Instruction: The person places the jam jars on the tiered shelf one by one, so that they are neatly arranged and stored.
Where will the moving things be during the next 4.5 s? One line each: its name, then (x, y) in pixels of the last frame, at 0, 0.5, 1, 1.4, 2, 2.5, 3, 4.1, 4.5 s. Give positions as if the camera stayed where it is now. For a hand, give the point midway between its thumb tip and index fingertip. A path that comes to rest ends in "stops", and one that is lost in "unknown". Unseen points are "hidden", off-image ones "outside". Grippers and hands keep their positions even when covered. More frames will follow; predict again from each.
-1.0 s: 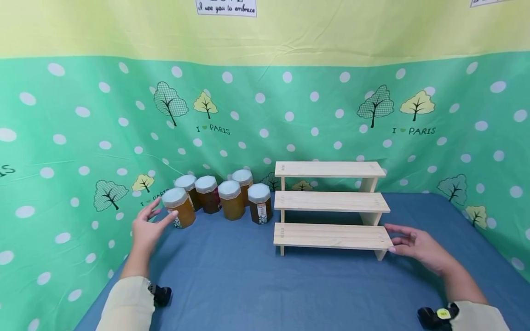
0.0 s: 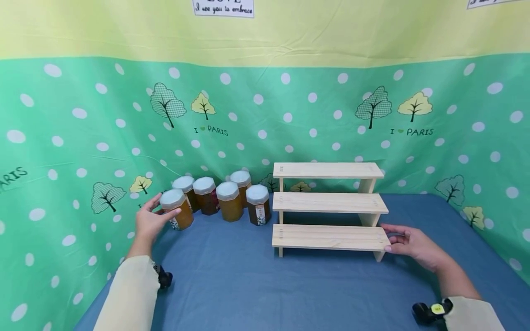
amber jam jar with orange and white label: (177, 210) (178, 212) (183, 215) (187, 215) (193, 215) (202, 214) (210, 210) (242, 201) (253, 197)
left hand: (163, 201) (165, 204) (170, 205) (173, 205) (181, 204) (191, 202) (198, 198) (231, 188) (242, 184)

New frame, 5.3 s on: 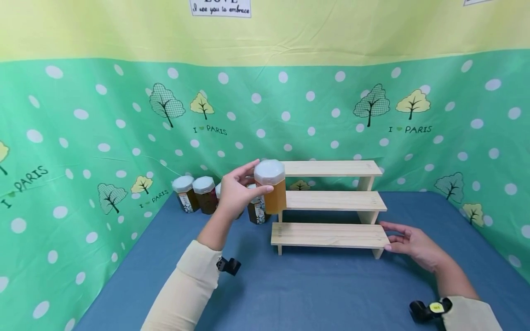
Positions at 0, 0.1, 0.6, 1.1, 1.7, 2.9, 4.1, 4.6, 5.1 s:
amber jam jar with orange and white label: (271, 187) (274, 186) (294, 179) (312, 171) (325, 160) (338, 154) (351, 148) stops
left hand: (263, 172) (266, 171) (288, 166) (307, 157) (322, 145) (331, 152) (340, 162) (340, 164) (322, 167)

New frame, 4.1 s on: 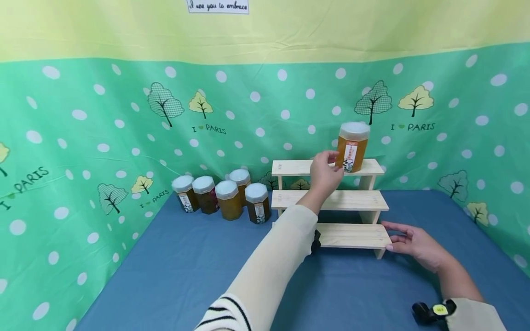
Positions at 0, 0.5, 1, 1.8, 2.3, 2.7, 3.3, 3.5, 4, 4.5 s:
left hand: (341, 161) (341, 163) (322, 166) (300, 176) (283, 183) (270, 186) (243, 192) (236, 194) (223, 195) (221, 197)

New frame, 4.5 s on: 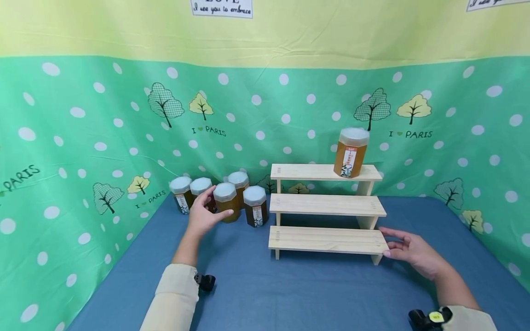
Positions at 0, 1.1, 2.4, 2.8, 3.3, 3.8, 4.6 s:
golden yellow jam jar: (227, 202) (227, 203) (225, 213) (228, 213) (231, 210) (234, 204) (250, 192)
left hand: (219, 199) (218, 196) (217, 204) (219, 205) (221, 201) (224, 195) (240, 180)

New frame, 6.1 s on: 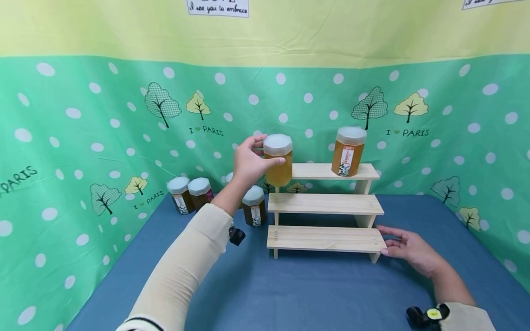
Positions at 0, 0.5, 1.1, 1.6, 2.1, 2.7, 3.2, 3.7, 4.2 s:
golden yellow jam jar: (278, 160) (286, 156) (292, 152) stops
left hand: (272, 146) (281, 143) (288, 139) (288, 137) (282, 144) (272, 155) (260, 165) (241, 176) (218, 185)

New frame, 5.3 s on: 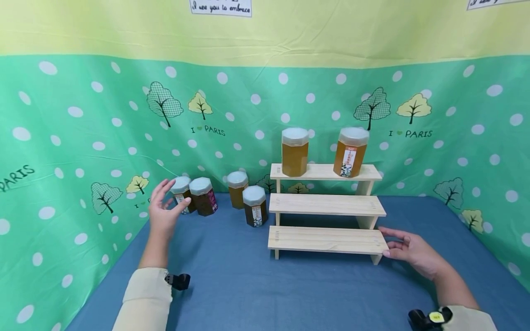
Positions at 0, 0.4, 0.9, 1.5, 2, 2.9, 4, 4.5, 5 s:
dark brown jam jar with white label: (184, 195) (184, 195) (184, 195) (184, 195) (183, 194) (181, 198) (180, 211) (182, 215) (187, 217)
left hand: (176, 189) (169, 189) (170, 189) (169, 186) (173, 183) (170, 188) (168, 200) (169, 203) (175, 205)

